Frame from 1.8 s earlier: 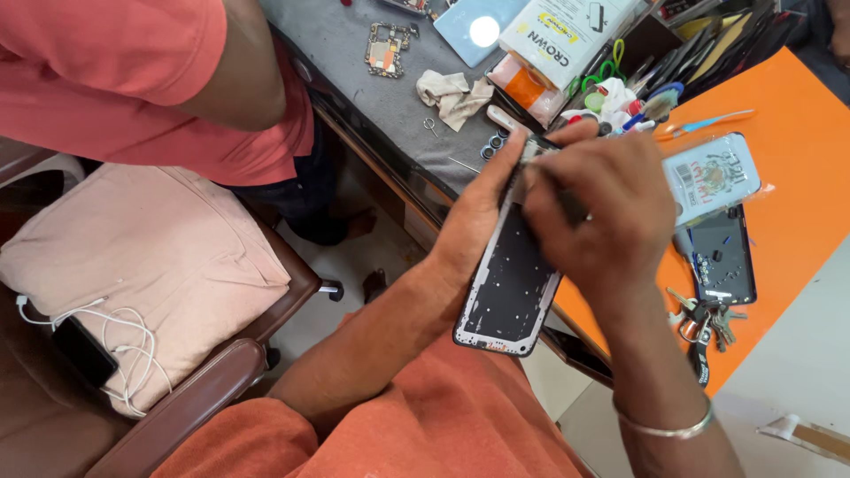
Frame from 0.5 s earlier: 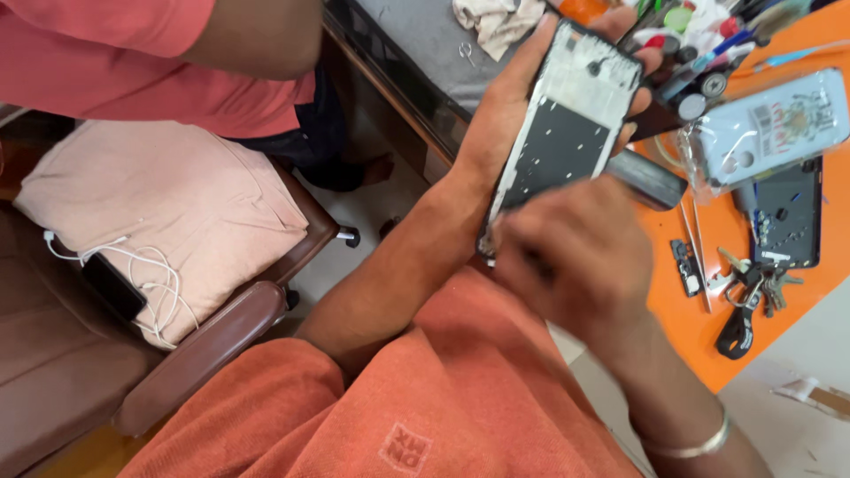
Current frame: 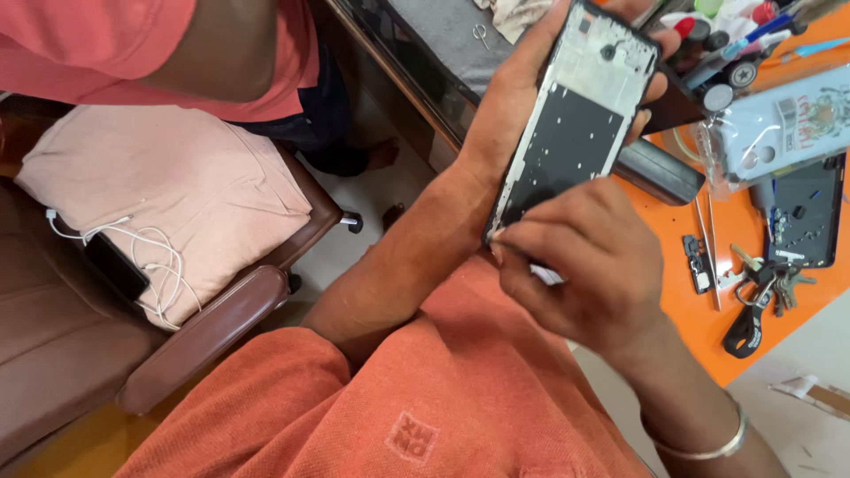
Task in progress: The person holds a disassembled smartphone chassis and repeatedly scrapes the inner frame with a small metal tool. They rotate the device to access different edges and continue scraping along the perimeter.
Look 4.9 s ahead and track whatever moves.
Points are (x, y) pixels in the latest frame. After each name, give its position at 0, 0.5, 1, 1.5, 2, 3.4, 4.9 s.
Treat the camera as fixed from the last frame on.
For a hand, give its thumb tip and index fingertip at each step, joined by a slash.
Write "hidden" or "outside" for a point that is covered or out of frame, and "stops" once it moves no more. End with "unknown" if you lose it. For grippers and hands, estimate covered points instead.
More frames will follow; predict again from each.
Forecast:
disassembled smartphone chassis: (574, 135) (575, 141) (571, 137) (588, 119) (607, 145) (596, 151) (586, 144)
small metal scraping tool: (523, 252) (528, 248) (532, 222) (560, 137) (691, 172) (568, 205) (537, 236)
left hand: (555, 2)/(636, 12) (563, 8)/(641, 25) (552, 5)/(637, 15) (569, 1)/(656, 23) (555, 13)/(660, 39) (549, 9)/(643, 16) (547, 21)/(626, 28)
right hand: (500, 243)/(505, 236) (511, 249)/(514, 233) (505, 215)/(518, 206) (552, 141)/(570, 146) (625, 173)/(643, 172) (538, 222)/(557, 194) (525, 225)/(541, 209)

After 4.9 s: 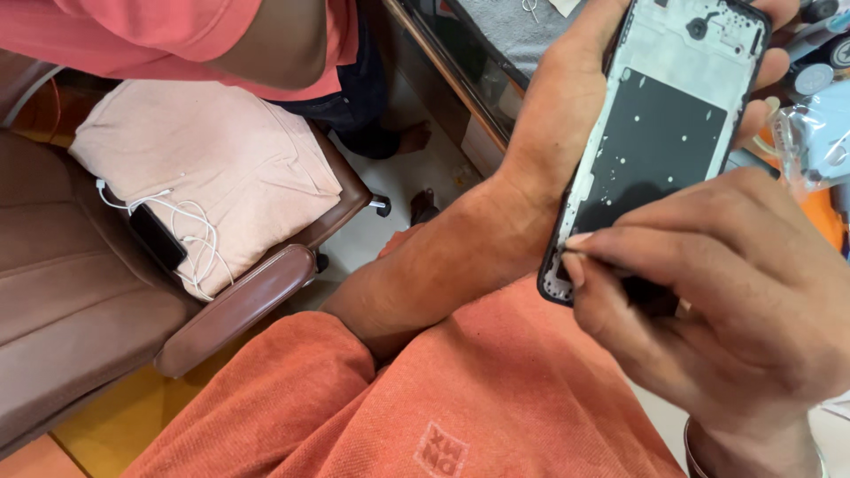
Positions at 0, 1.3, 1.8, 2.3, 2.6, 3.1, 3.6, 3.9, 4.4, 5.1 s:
disassembled smartphone chassis: (655, 153) (659, 223) (607, 341) (604, 344) (603, 348) (607, 350) (607, 355) (612, 341) (614, 311) (611, 279)
small metal scraping tool: (595, 260) hidden hidden hidden hidden hidden hidden hidden (548, 398) (563, 375)
left hand: (625, 7)/(726, 20) (678, 97)/(763, 139) (670, 242)/(708, 294) (673, 248)/(702, 300) (682, 261)/(707, 313) (690, 268)/(711, 315) (692, 277)/(707, 320) (686, 253)/(705, 280) (678, 214)/(710, 255) (634, 178)/(681, 194)
right hand: (580, 246)/(605, 232) (544, 357)/(549, 339) (545, 424)/(520, 397) (556, 438)/(534, 415) (552, 431)/(533, 406) (539, 415)/(539, 392) (536, 395)/(543, 379) (533, 406)/(545, 391) (529, 388)/(544, 377) (544, 364)/(554, 361)

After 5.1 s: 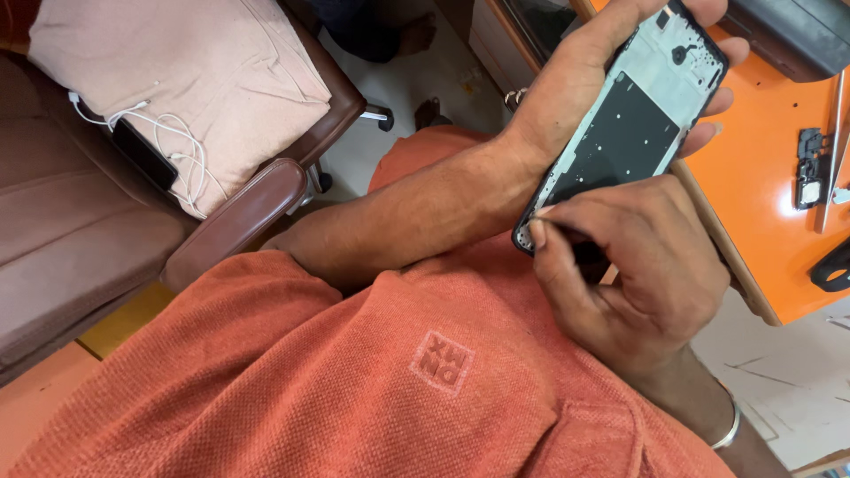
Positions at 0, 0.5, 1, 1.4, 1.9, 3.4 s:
disassembled smartphone chassis: (623, 137) (623, 138) (624, 138) (626, 131) (623, 133) (642, 82)
small metal scraping tool: (563, 228) (578, 207) (582, 206) (585, 196) (599, 191) hidden
left hand: outside/(712, 12) outside/(715, 17) outside/(718, 13) outside/(716, 6) outside/(712, 5) outside
right hand: (542, 221)/(551, 212) (558, 200)/(575, 194) (560, 203)/(576, 193) (567, 192)/(584, 184) (570, 184)/(590, 176) (616, 195)/(629, 181)

